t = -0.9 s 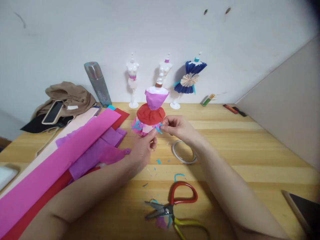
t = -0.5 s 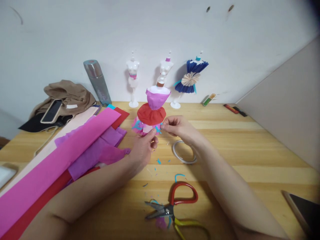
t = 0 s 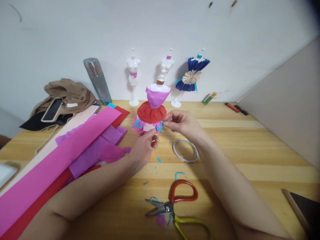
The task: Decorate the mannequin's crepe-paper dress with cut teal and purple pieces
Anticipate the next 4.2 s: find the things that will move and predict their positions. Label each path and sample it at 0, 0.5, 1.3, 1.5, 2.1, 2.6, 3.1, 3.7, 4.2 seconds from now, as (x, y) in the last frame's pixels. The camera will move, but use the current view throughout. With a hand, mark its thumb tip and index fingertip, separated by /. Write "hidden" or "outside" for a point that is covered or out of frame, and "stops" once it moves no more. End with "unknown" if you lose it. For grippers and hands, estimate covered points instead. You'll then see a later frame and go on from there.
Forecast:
left hand: (162, 126)/(151, 133) (166, 128)/(153, 132) (162, 128)/(152, 134) (161, 133)/(153, 136) (164, 128)/(154, 132) (163, 126)/(152, 133) (162, 129)/(153, 133) (159, 131)/(152, 133) (163, 133)/(154, 134)
right hand: (158, 124)/(164, 123) (157, 125)/(163, 124) (160, 128)/(164, 128) (159, 126)/(164, 127) (157, 128)/(163, 127) (155, 125)/(164, 127) (156, 124)/(164, 126) (163, 123)/(169, 125) (167, 125)/(166, 124)

